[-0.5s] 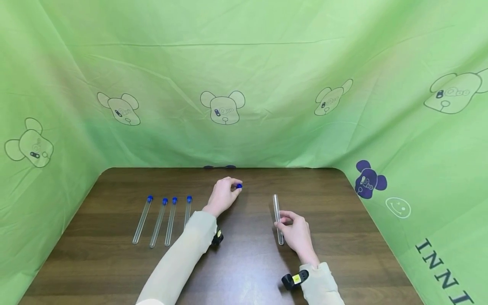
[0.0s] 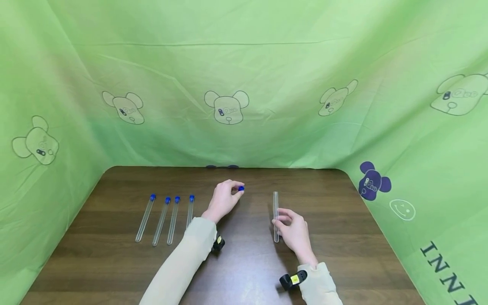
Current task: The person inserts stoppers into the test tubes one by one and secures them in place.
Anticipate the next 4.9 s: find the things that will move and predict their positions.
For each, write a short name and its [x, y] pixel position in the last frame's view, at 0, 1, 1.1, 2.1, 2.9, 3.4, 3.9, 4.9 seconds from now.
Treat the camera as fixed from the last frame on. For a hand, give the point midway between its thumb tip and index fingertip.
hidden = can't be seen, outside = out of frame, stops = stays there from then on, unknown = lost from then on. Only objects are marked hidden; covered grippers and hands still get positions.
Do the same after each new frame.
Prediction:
clear test tube: [276, 217] [262, 218] [261, 218] [246, 215] stops
blue stopper: [241, 188] [235, 186] [234, 186] [233, 179] [235, 184] [236, 187] stops
left hand: [256, 188] [250, 186] [250, 185] [249, 180] [250, 185] [253, 188] stops
right hand: [288, 216] [273, 218] [272, 218] [257, 215] stops

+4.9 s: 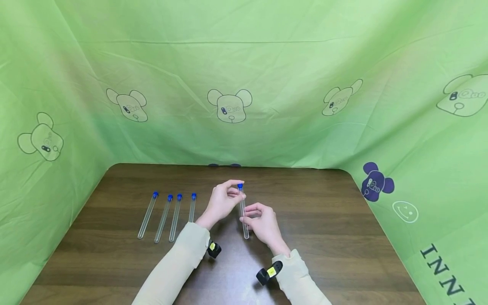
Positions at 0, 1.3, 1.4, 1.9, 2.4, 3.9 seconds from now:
clear test tube: [244, 213] [235, 204] [233, 204] [234, 207] [236, 208] [217, 213]
blue stopper: [240, 186] [232, 178] [230, 178] [232, 181] [233, 182] [217, 186]
left hand: [258, 189] [250, 181] [249, 182] [250, 184] [251, 185] [233, 189]
right hand: [255, 215] [246, 216] [245, 216] [246, 218] [247, 218] [243, 220]

